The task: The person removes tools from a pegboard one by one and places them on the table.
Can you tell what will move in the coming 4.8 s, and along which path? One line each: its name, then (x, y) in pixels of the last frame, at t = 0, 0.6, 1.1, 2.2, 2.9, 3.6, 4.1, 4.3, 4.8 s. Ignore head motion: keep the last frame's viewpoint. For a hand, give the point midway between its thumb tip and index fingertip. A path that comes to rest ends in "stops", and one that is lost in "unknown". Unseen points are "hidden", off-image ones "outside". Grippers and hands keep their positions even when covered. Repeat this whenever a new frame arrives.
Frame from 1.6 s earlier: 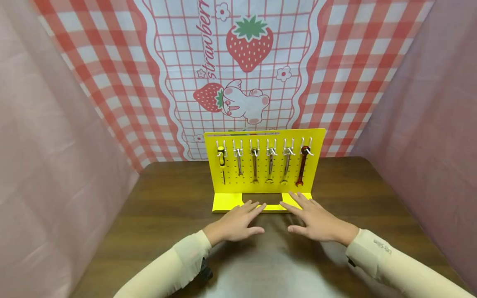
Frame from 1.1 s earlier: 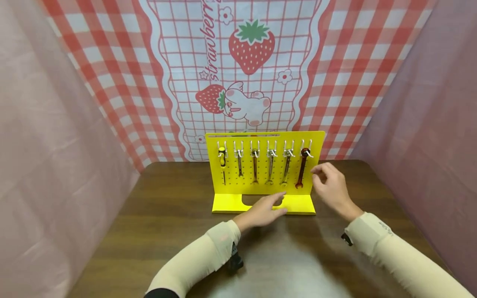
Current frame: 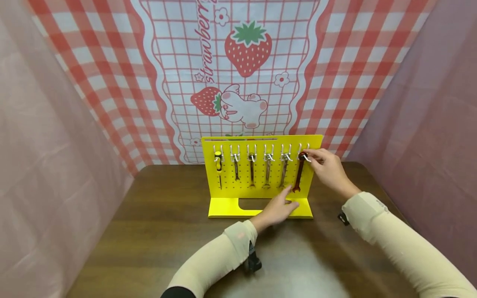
red combination wrench: (300, 172) (302, 173) (298, 172) (304, 181) (307, 187) (311, 195) (311, 205) (312, 208) (312, 219)
left hand: (300, 191) (302, 192) (298, 190) (304, 202) (308, 211) (313, 222) (314, 233) (316, 237) (317, 249)
right hand: (309, 154) (309, 153) (309, 154) (312, 158) (314, 161) (317, 168) (315, 177) (314, 180) (312, 189)

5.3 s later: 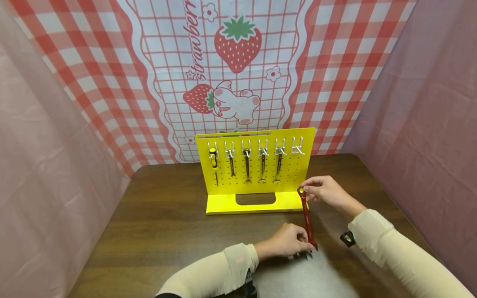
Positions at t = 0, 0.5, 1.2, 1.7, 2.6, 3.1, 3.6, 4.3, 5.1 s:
red combination wrench: (306, 218) (307, 223) (305, 229) (307, 232) (308, 243) stops
left hand: (313, 246) (313, 252) (311, 257) (313, 261) (317, 273) (314, 271) (312, 269) (309, 255) (285, 193)
right hand: (306, 188) (306, 192) (305, 198) (306, 200) (306, 214) (305, 217) (305, 216) (306, 200) (300, 170)

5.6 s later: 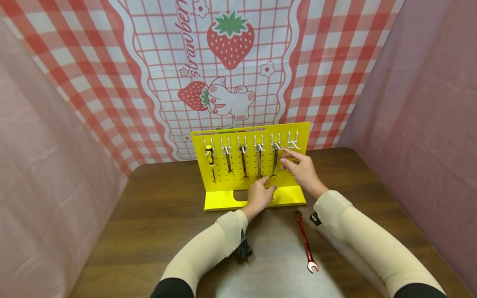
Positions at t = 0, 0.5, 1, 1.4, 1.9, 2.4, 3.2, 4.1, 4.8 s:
larger silver combination wrench: (275, 161) (275, 161) (276, 160) (278, 162) (278, 166) (279, 168) (281, 172) (282, 174) (285, 175)
left hand: (277, 180) (278, 180) (279, 179) (281, 180) (281, 182) (282, 185) (287, 189) (288, 192) (291, 194)

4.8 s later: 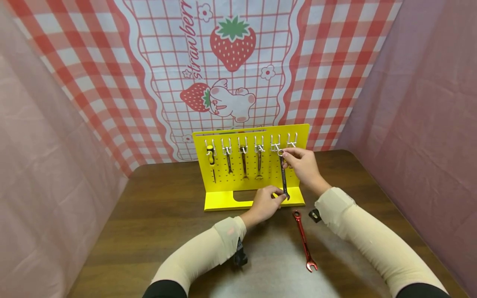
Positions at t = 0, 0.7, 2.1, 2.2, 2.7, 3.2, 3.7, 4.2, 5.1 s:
larger silver combination wrench: (284, 175) (286, 182) (286, 199) (286, 198) (286, 202) (287, 206) (288, 211) (289, 219) (290, 228)
left hand: (290, 194) (292, 203) (293, 221) (293, 222) (293, 225) (295, 228) (296, 234) (297, 243) (297, 254)
right hand: (286, 152) (288, 160) (288, 175) (288, 175) (287, 178) (287, 181) (289, 185) (288, 192) (290, 203)

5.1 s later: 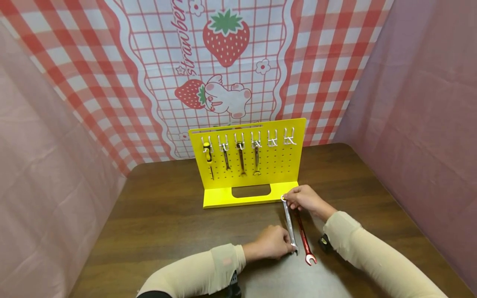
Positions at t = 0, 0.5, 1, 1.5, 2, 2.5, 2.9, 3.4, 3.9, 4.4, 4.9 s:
left hand: (296, 248) (295, 250) (297, 254) (296, 254) (296, 254) (296, 247) (292, 229) (281, 207) (272, 198) (266, 186) (263, 177)
right hand: (288, 198) (287, 199) (291, 202) (291, 204) (292, 206) (290, 201) (288, 193) (286, 185) (285, 178) (280, 165) (265, 151)

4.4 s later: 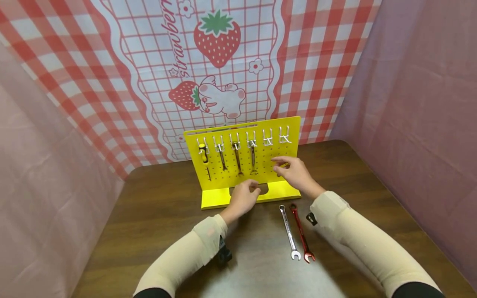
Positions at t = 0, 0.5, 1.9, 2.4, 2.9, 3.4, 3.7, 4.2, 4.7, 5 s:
smaller silver combination wrench: (253, 157) (253, 157) (255, 162) (257, 166) (259, 168) (260, 171) (262, 176) (264, 188) (266, 195) (267, 199)
left hand: (263, 186) (259, 176) (259, 174) (264, 179) (266, 183) (268, 187) (270, 192) (274, 206) (275, 212) (276, 216)
right hand: (276, 164) (261, 150) (256, 145) (258, 147) (259, 146) (260, 149) (262, 153) (262, 167) (263, 172) (263, 176)

